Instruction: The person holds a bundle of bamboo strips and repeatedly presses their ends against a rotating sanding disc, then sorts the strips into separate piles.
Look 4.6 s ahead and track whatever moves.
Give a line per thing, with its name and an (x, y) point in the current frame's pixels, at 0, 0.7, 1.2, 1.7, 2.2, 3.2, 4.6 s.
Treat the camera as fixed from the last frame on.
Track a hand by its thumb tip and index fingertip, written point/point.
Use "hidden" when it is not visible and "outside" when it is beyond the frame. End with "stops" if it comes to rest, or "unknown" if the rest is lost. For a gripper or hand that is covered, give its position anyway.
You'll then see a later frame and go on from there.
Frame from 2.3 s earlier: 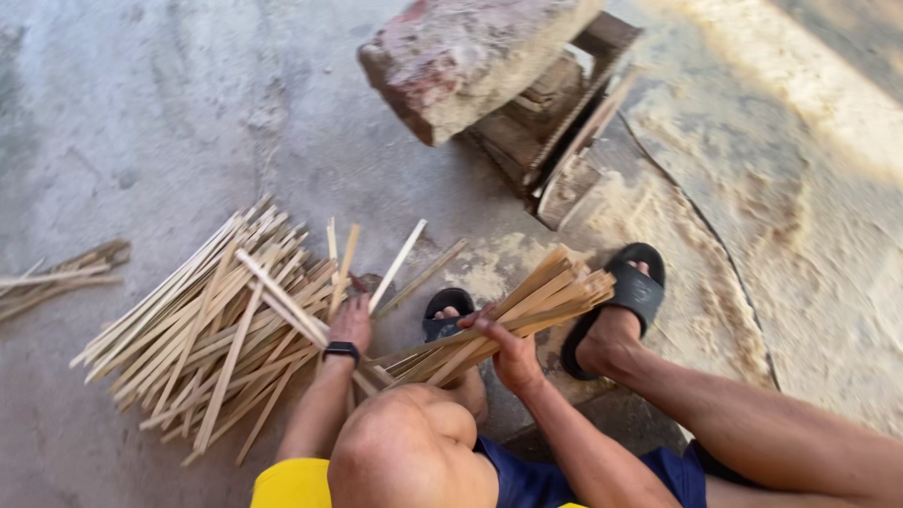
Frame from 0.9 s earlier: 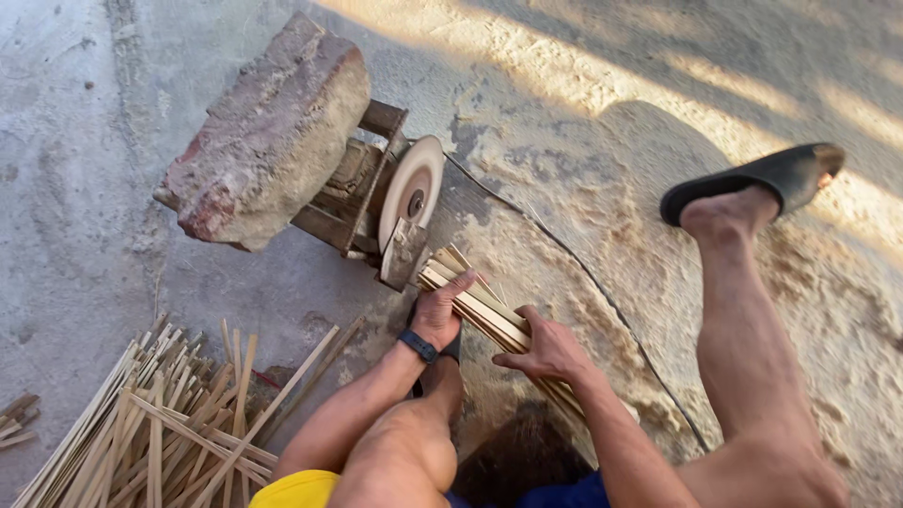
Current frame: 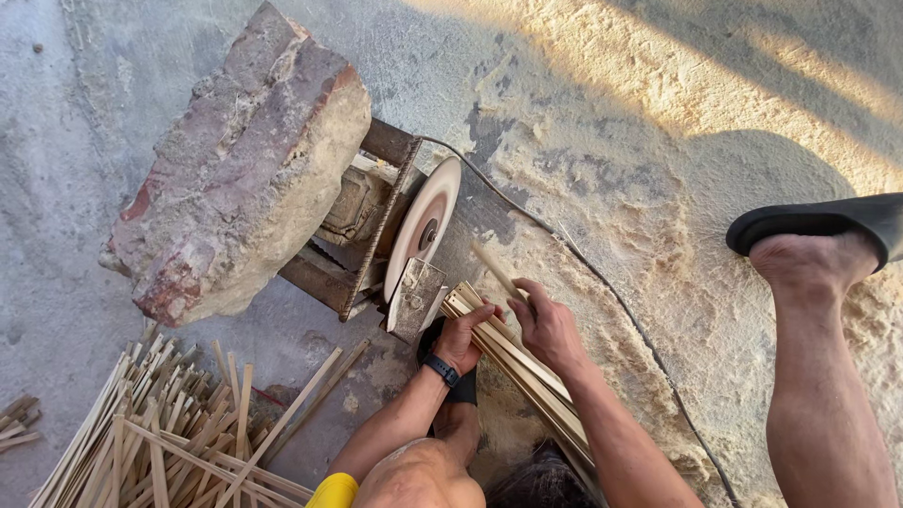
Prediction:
thin bamboo strip: (550, 327) (538, 334) (543, 348) (542, 356) (576, 319) stops
thin bamboo strip: hidden hidden hidden hidden hidden (530, 350) (563, 326)
left hand: (491, 307)/(490, 303) (483, 316)/(488, 304) (475, 319)/(480, 306) (469, 310)/(479, 301) (489, 313)/(496, 310) (462, 308)/(470, 308) (464, 312)/(474, 312)
right hand: (516, 305)/(517, 292) (477, 279)/(473, 275) (474, 282)/(468, 289) (466, 297)/(463, 291) (510, 350)/(524, 334) (486, 292)/(488, 285) (502, 308)/(517, 286)

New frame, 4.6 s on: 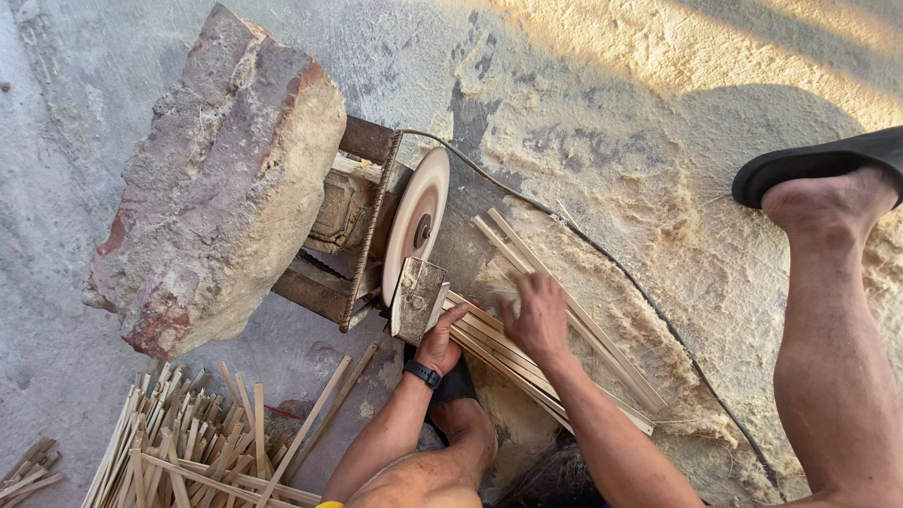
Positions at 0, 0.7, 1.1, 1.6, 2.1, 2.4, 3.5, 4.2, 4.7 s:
thin bamboo strip: hidden (523, 340) (537, 346) (538, 315) (550, 318) (550, 318) (550, 318) (550, 318) hidden
right hand: (500, 298)/(512, 274) (464, 285)/(458, 288) (472, 287)/(472, 281) (483, 300)/(495, 276) (472, 284)/(463, 290) (466, 299)/(457, 302) (483, 296)/(483, 301) (471, 286)/(476, 274) (479, 324)/(486, 322)

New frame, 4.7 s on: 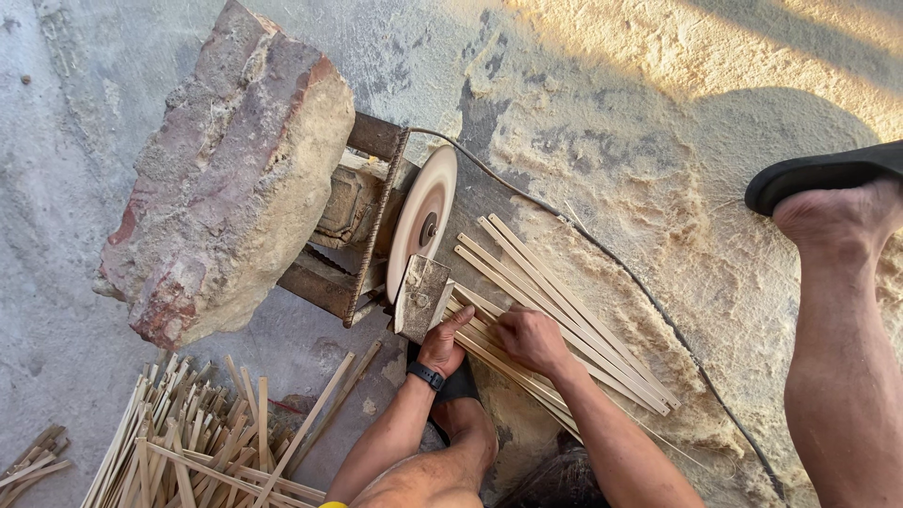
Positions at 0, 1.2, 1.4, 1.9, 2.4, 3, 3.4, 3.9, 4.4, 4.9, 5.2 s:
thin bamboo strip: hidden hidden hidden hidden hidden (543, 355) (538, 339) (539, 351) (566, 337) stops
right hand: (488, 326)/(494, 324) (496, 300)/(505, 279) (496, 332)/(500, 334) (473, 295)/(473, 284) (479, 292)/(480, 278) (493, 334)/(494, 330) (485, 288)/(484, 285) (484, 295)/(488, 279) (483, 323)/(491, 304) (468, 286)/(461, 302) (475, 285)/(477, 292)

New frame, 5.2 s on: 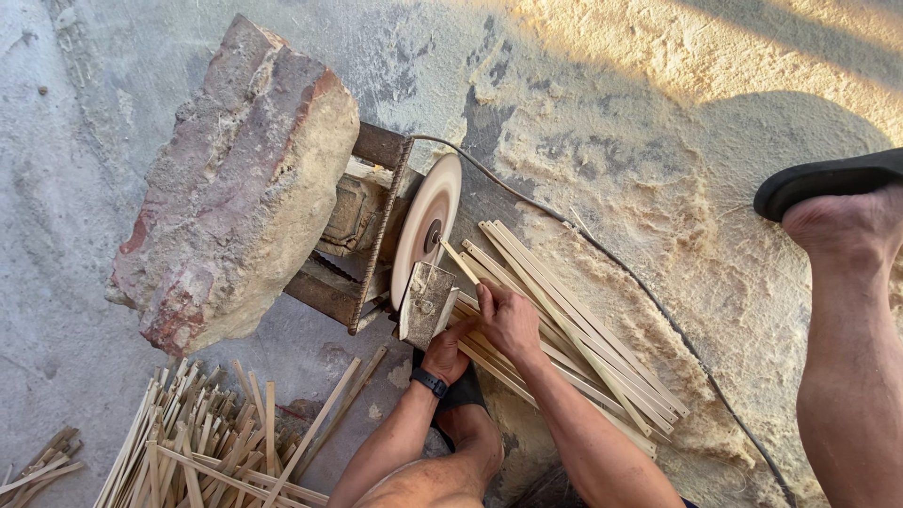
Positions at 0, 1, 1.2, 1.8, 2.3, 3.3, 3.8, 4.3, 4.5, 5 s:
right hand: (479, 288)/(482, 295) (478, 294)/(472, 288) (472, 306)/(467, 302) (491, 294)/(494, 284) (505, 310)/(506, 310) (484, 300)/(484, 280) (500, 305)/(497, 305) (490, 292)/(492, 279) (487, 290)/(489, 274) (493, 316)/(490, 316)

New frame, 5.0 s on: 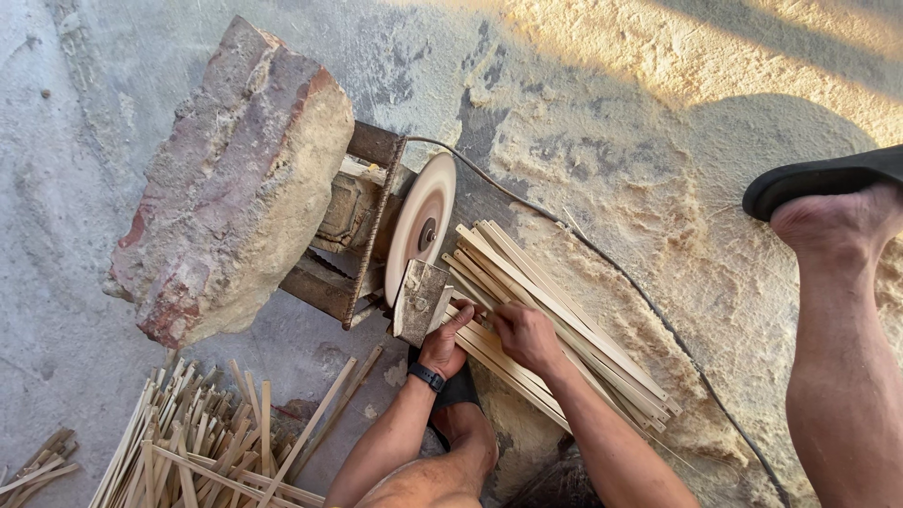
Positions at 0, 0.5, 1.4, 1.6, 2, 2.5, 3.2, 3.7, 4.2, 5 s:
right hand: (492, 314)/(490, 314) (477, 296)/(478, 291) (494, 303)/(497, 308) (483, 288)/(484, 282) (489, 291)/(491, 276) (489, 318)/(498, 306) (478, 302)/(477, 300) (491, 307)/(499, 289) (470, 293)/(467, 288) (488, 298)/(493, 281)

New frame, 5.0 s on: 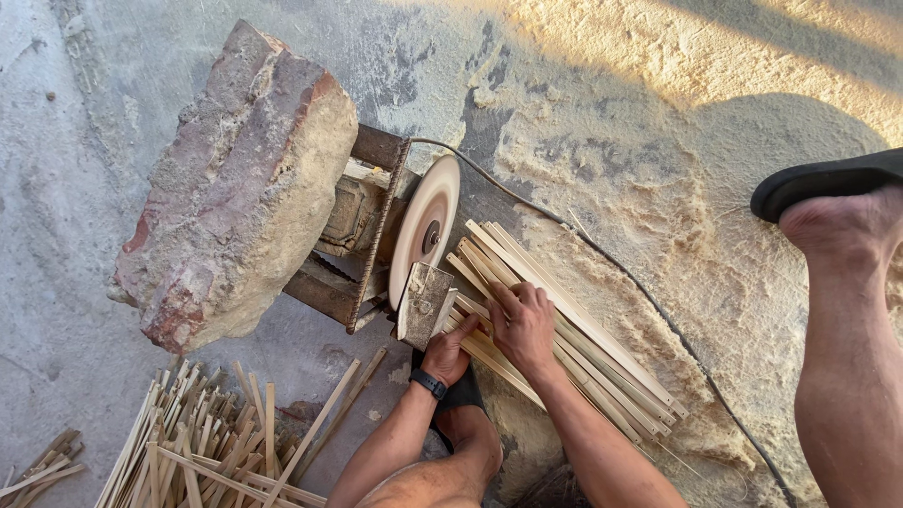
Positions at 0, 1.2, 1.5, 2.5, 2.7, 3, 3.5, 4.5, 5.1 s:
thin bamboo strip: hidden hidden hidden (534, 361) (539, 343) hidden hidden hidden hidden
right hand: (491, 301)/(496, 283) (475, 291)/(476, 278) (484, 316)/(490, 308) (471, 291)/(473, 279) (486, 299)/(495, 280) (492, 308)/(492, 312) (472, 292)/(473, 286) (472, 291)/(470, 282) (479, 291)/(480, 278)

